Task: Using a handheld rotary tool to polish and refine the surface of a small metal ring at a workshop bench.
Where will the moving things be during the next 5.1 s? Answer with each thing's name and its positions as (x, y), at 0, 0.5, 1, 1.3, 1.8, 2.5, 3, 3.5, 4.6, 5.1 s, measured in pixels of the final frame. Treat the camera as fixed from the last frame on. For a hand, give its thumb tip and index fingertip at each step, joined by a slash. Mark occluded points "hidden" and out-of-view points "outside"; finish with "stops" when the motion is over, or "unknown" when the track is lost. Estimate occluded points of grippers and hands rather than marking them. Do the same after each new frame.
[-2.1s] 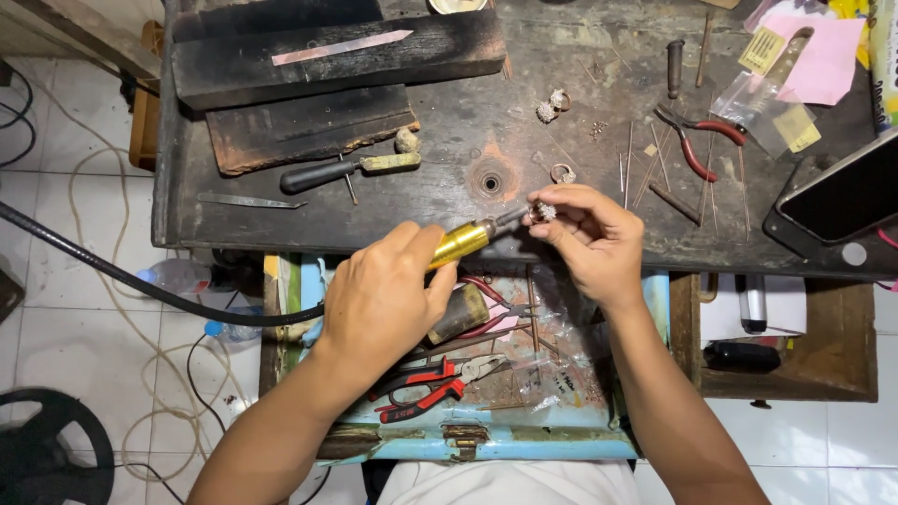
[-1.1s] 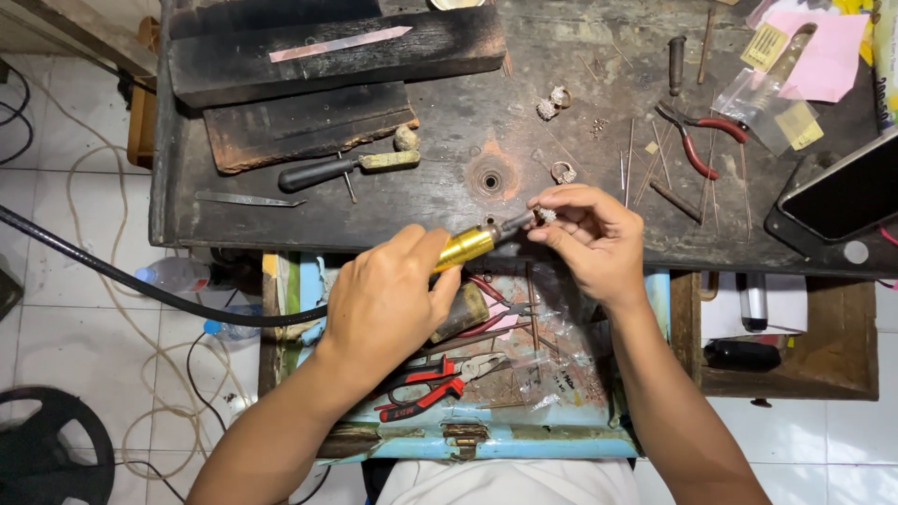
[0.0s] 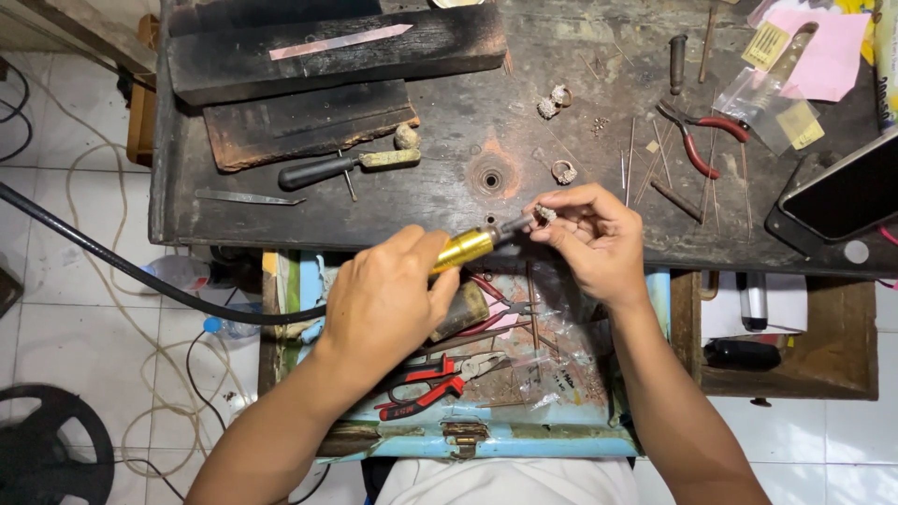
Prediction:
right hand: (537, 228)/(546, 200) (535, 227)/(542, 195) (533, 224)/(537, 193) (532, 225)/(536, 196) (524, 228)/(528, 201) stops

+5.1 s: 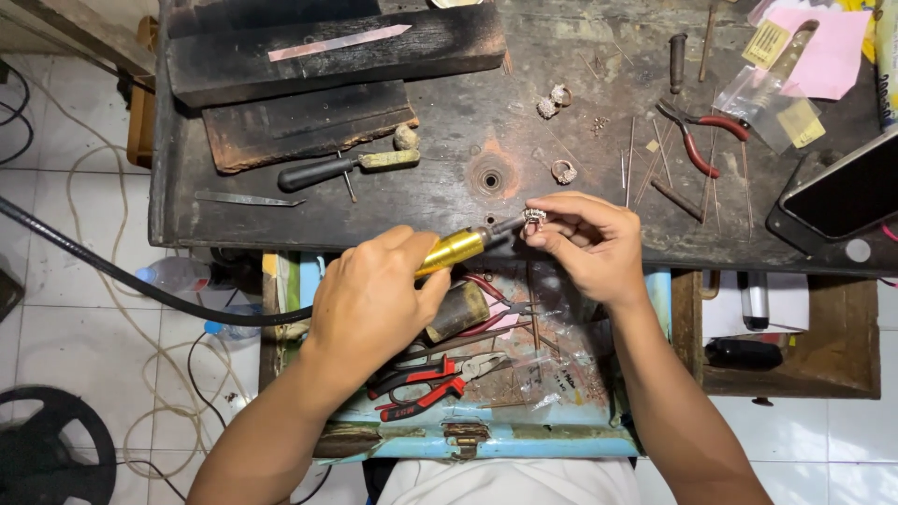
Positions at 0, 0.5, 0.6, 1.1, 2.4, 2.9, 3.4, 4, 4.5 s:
gold rotary tool with black flexible shaft: (442, 252) (445, 254) (445, 255) (441, 253) (437, 240) (437, 215) (438, 213) (440, 228) (445, 241)
left hand: (443, 274)/(433, 258) (444, 273)/(435, 259) (444, 274)/(436, 260) (442, 273)/(431, 259) (438, 256)/(427, 244) (445, 230)/(431, 216) (447, 229)/(433, 217) (459, 243)/(439, 229) (464, 259)/(440, 248)
right hand: (529, 234)/(534, 204) (529, 235)/(534, 206) (529, 237)/(535, 207) (525, 241)/(535, 211) (528, 230)/(542, 208) (526, 231)/(543, 211) (523, 230)/(542, 230) (528, 222)/(547, 203) (523, 227)/(540, 210)

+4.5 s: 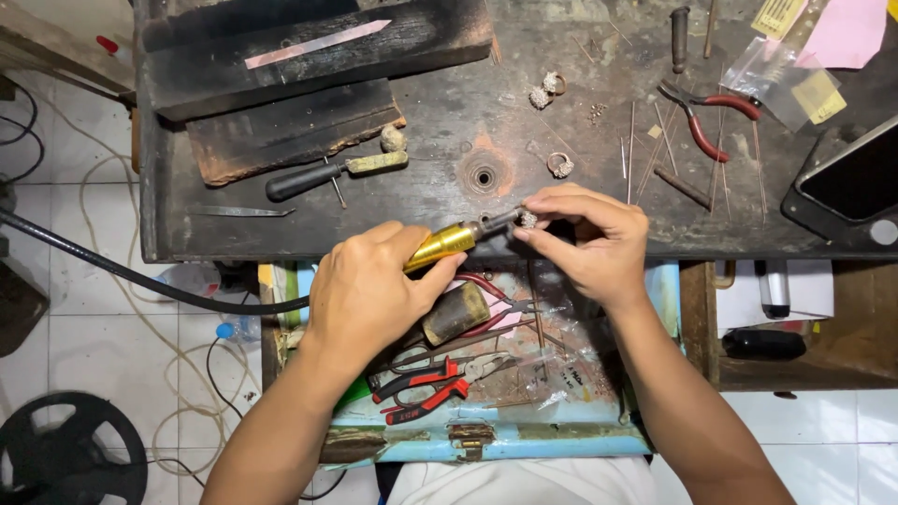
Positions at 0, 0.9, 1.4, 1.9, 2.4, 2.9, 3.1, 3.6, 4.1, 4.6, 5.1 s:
gold rotary tool with black flexible shaft: (434, 247) (432, 252) (421, 220) (422, 220) (452, 242) (462, 248) (460, 247) (459, 247) (443, 239) (456, 244) (463, 246)
ornate silver ring: (526, 219) (528, 220) (532, 226) (536, 237) (550, 203) (548, 207) (548, 207) (545, 204) (552, 204) (551, 191) (545, 200)
left hand: (454, 265)/(430, 254) (448, 267)/(425, 259) (440, 233)/(416, 229) (440, 230)/(415, 229) (465, 256)/(448, 239) (478, 263)/(459, 243) (476, 262)/(457, 242) (474, 263)/(454, 245) (455, 254)/(436, 238) (469, 260)/(447, 244) (478, 264)/(456, 243)
right hand: (514, 229)/(531, 211) (519, 232)/(533, 210) (532, 237)/(542, 215) (539, 248)/(550, 224) (553, 215)/(575, 193) (545, 217)/(576, 200) (548, 214)/(580, 200) (547, 212)/(569, 203) (544, 213)/(567, 174) (558, 198)/(572, 177) (540, 209)/(565, 210)

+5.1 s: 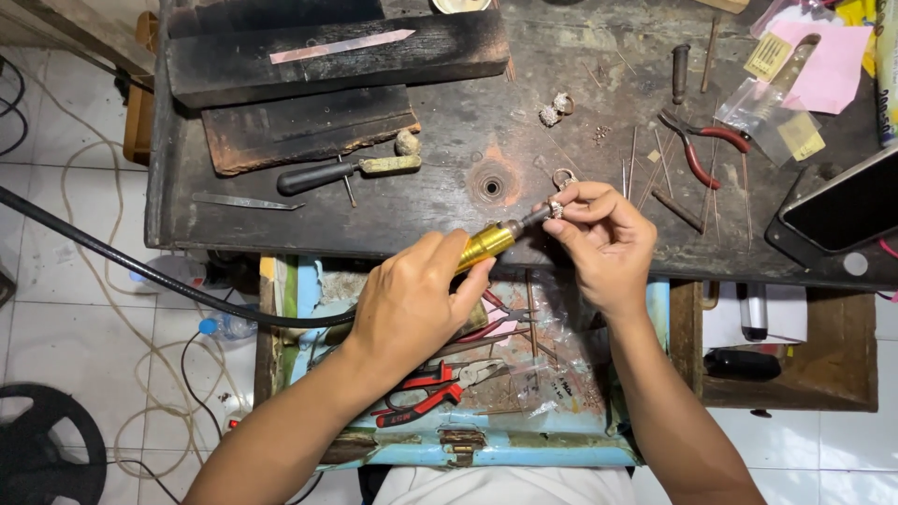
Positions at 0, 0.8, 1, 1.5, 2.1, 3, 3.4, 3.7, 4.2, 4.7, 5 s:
gold rotary tool with black flexible shaft: (474, 248) (468, 248) (466, 248) (466, 250) (474, 257) (473, 257) (453, 243) (450, 240) (460, 247) (462, 248) (455, 244)
left hand: (489, 266)/(468, 246) (478, 266)/(457, 247) (477, 266)/(457, 246) (478, 270)/(455, 249) (485, 274)/(463, 257) (481, 272)/(461, 256) (468, 262)/(444, 245) (462, 253)/(440, 239) (474, 262)/(450, 247) (474, 266)/(450, 249) (469, 260)/(445, 243)
right hand: (548, 218)/(572, 221) (555, 218)/(578, 227) (555, 218)/(578, 227) (553, 221)/(575, 229) (546, 224)/(570, 234) (545, 225)/(568, 232) (554, 222)/(574, 215) (555, 221)/(559, 193) (552, 231)/(570, 204) (542, 235)/(559, 215) (546, 223)/(560, 196)

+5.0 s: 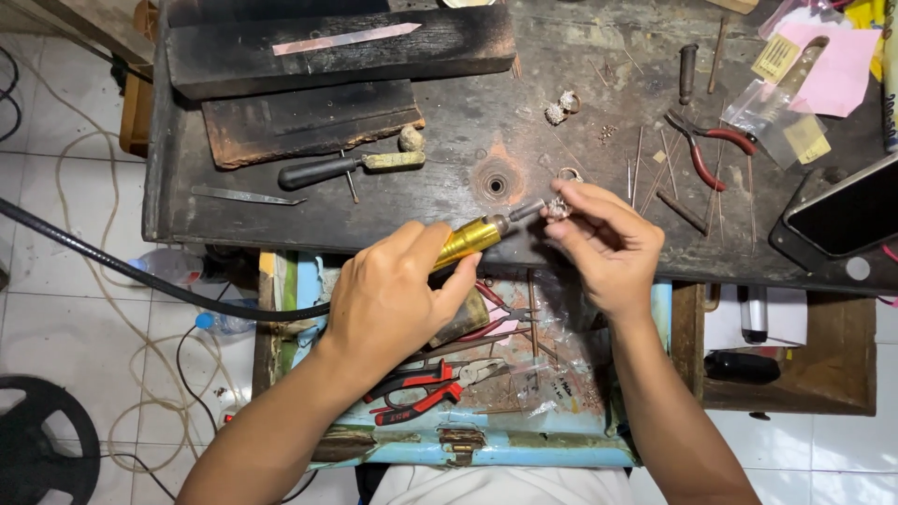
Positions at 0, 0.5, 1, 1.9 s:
left hand: (474, 259)/(450, 241) (478, 262)/(454, 245) (479, 266)/(456, 251) (477, 269)/(449, 262)
right hand: (551, 222)/(567, 196) (553, 225)/(565, 209) (549, 225)/(563, 211) (548, 231)/(559, 217)

